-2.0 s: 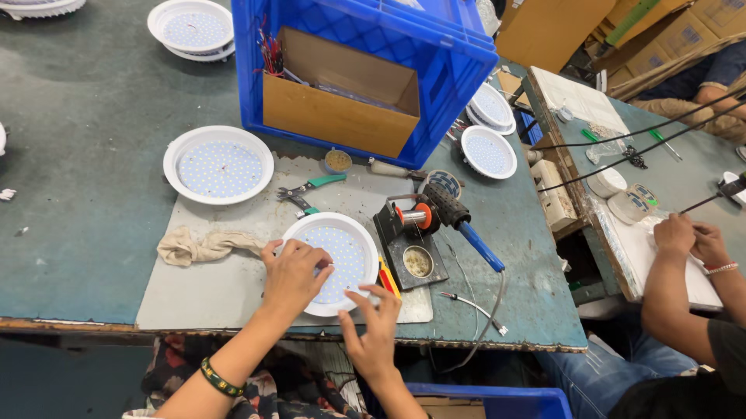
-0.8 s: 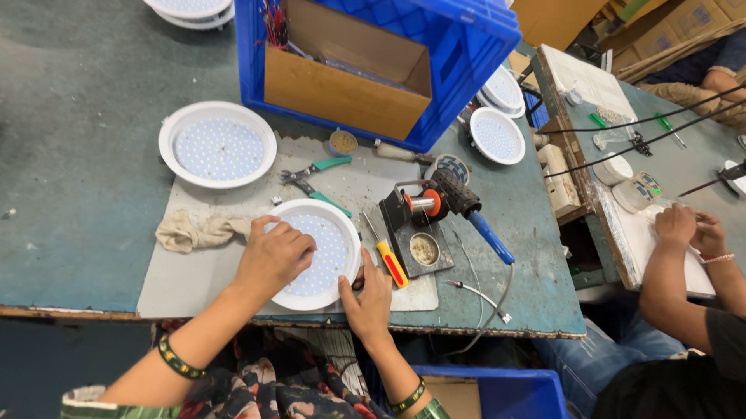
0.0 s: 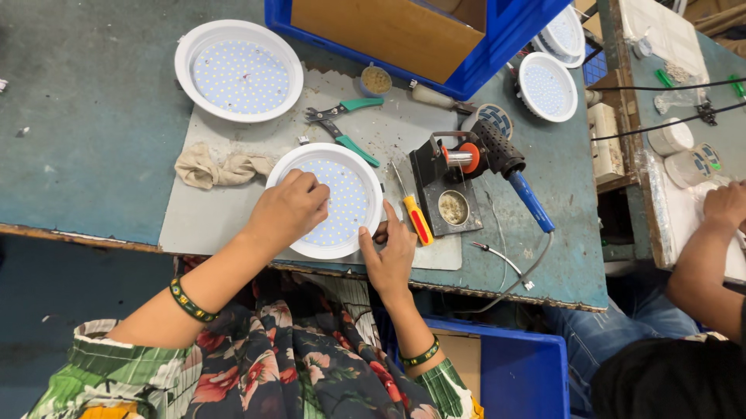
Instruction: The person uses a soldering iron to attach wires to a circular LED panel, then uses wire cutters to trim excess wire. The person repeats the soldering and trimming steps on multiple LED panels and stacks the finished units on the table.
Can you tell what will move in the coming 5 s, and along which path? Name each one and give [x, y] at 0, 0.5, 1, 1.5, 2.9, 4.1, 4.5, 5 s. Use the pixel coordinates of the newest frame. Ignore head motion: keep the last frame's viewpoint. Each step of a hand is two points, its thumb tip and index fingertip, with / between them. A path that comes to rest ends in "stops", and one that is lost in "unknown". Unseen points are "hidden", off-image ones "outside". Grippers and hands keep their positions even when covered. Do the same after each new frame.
round white LED panel: [325, 201] [326, 206] [335, 215] stops
blue-handled soldering iron: [521, 189] [521, 189] [552, 217] [479, 255] [408, 237] [402, 237] [399, 240] [396, 246]
left hand: [325, 204]/[322, 199] [329, 208]/[325, 205] [330, 217]/[330, 211] stops
right hand: [360, 232]/[386, 201] [505, 209]/[529, 210] [557, 216]/[565, 216] [490, 267]/[499, 254] [411, 247]/[422, 235] [407, 249]/[419, 236] [403, 252]/[416, 240] [394, 255]/[408, 244]

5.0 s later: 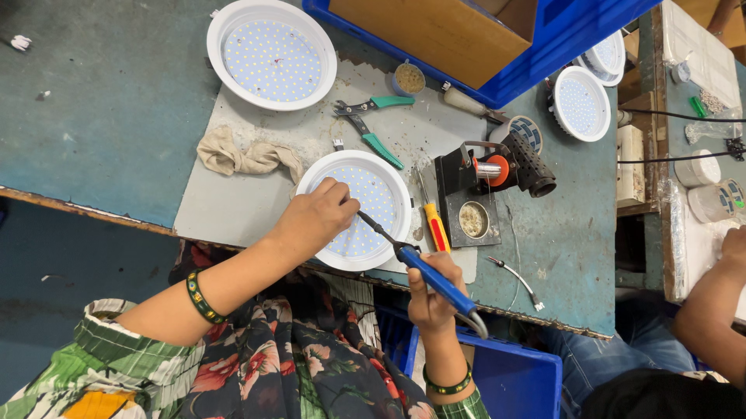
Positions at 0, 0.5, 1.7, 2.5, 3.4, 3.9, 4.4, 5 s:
round white LED panel: [354, 211] [354, 210] [370, 207] [372, 210] [376, 227] stops
blue-handled soldering iron: [417, 263] [426, 261] [529, 276] [507, 275] [478, 236] [480, 244] [494, 277] [455, 285]
left hand: [350, 217]/[350, 210] [349, 216]/[349, 210] [388, 255]/[381, 242] [367, 200]/[368, 201] [379, 228]/[380, 222] [383, 230]/[383, 224] [378, 226]/[378, 221] [371, 232]/[375, 221]
right hand: [411, 268]/[426, 258] [424, 269]/[439, 260] [543, 292]/[532, 281] [521, 290]/[513, 275] [492, 244]/[477, 238] [496, 255]/[477, 250] [513, 292]/[504, 277] [463, 299]/[471, 290]

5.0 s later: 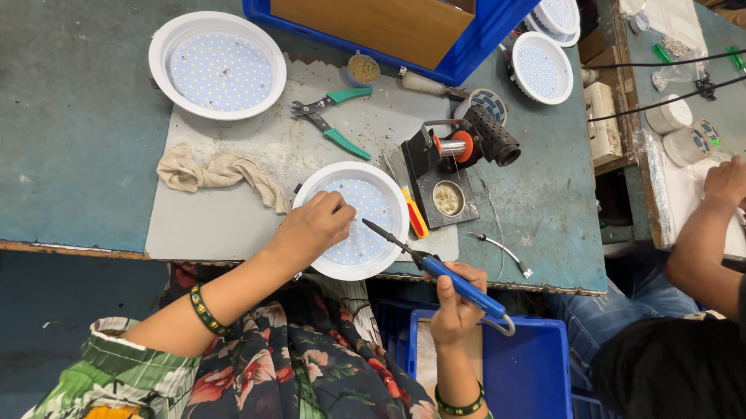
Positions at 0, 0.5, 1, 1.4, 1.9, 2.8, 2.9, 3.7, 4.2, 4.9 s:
round white LED panel: [351, 221] [349, 222] [349, 222] [348, 222] [347, 221] [344, 236] [343, 238] outside outside outside
round white LED panel: [218, 66] [218, 66] [218, 66] [218, 66] [218, 66] [218, 66] [218, 66] [218, 66] [218, 66] [258, 157]
blue-handled soldering iron: [434, 267] [427, 264] [426, 262] [425, 263] [408, 272] [489, 263] [497, 259] [519, 236] [532, 257] [520, 272]
beige cloth rag: [221, 173] [221, 173] [221, 173] [221, 173] [221, 173] [221, 173] [221, 173] [221, 173] [221, 173] [223, 195]
left hand: [346, 228]/[347, 216] [345, 229]/[348, 217] [346, 230]/[348, 218] [346, 230]/[348, 218] [348, 234]/[349, 219] [334, 287]/[347, 248] [324, 301]/[344, 267] outside [10, 26]/outside [246, 213]/[261, 202]
right hand: [443, 279]/[451, 268] [434, 274]/[442, 263] [433, 272]/[441, 262] [432, 272]/[441, 262] [408, 281]/[422, 274] [503, 278]/[502, 265] [516, 276]/[509, 263] [537, 253]/[518, 240] [552, 270]/[533, 257] [541, 286]/[528, 270]

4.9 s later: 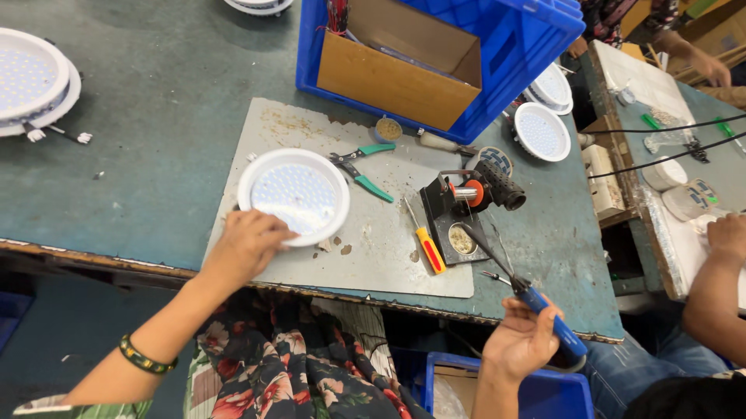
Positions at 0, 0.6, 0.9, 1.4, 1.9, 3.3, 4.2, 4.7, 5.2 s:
round white LED panel: [293, 197] [329, 230] stops
blue-handled soldering iron: [532, 299] [472, 275] [464, 273] stops
beige cloth rag: [261, 230] [261, 243] [267, 226] [327, 232] [322, 228] [211, 189] stops
left hand: [279, 246]/[292, 236] [255, 245]/[257, 235] [273, 216]/[269, 204] [332, 241]/[332, 228] [319, 223]/[332, 214] [298, 218]/[296, 199] [317, 232]/[312, 228] [316, 227]/[309, 230] [322, 235]/[321, 222]
right hand: [553, 311]/[539, 297] [490, 283]/[484, 277] [480, 278]/[474, 273] stops

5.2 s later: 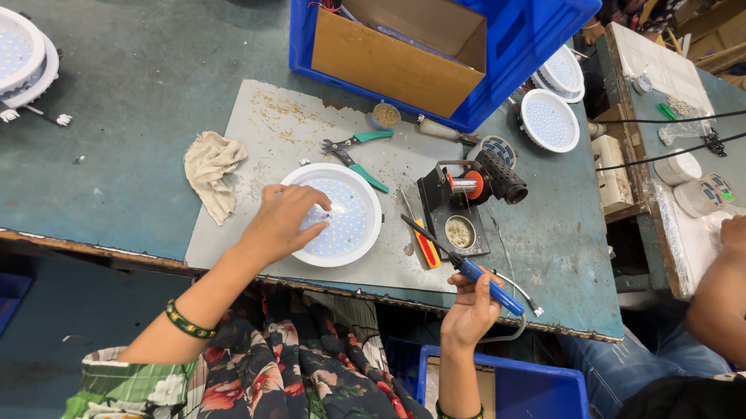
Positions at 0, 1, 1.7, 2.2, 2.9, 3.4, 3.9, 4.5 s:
blue-handled soldering iron: [469, 270] [461, 266] [460, 265] [569, 275] [528, 210] stops
green-handled wire cutters: [353, 154] [353, 154] [353, 154] [353, 154] [353, 154] [348, 154] [356, 149] [377, 255]
left hand: [324, 223]/[323, 209] [330, 222]/[328, 216] [327, 222]/[326, 218] [332, 233]/[331, 225] stops
right hand: [487, 277]/[481, 270] [482, 273]/[474, 266] [480, 270]/[474, 263] [584, 291]/[576, 284] [532, 217]/[535, 216] [359, 178]/[365, 139] [361, 172]/[369, 130] [377, 272]/[382, 231]

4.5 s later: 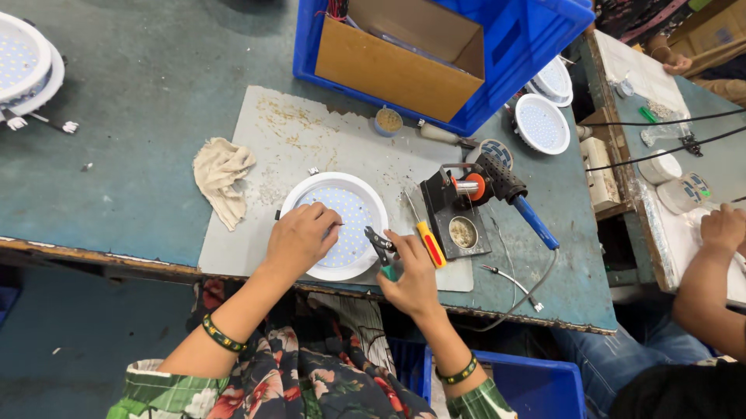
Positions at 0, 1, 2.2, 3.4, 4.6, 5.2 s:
round white LED panel: [333, 226] [335, 226] [335, 226] [335, 229] [347, 230] [364, 227]
green-handled wire cutters: [384, 251] [364, 211] [359, 212] [403, 232] [449, 252] [420, 261]
left hand: [336, 227]/[335, 223] [330, 224]/[332, 222] [330, 222]/[332, 221] [338, 222]/[331, 222] [337, 260]/[338, 216] [351, 310]/[346, 267]
right hand: [383, 268]/[387, 228] [380, 203]/[360, 195] [373, 203]/[360, 197] [386, 227]/[389, 201] [420, 250]/[433, 214] [392, 271]/[397, 242]

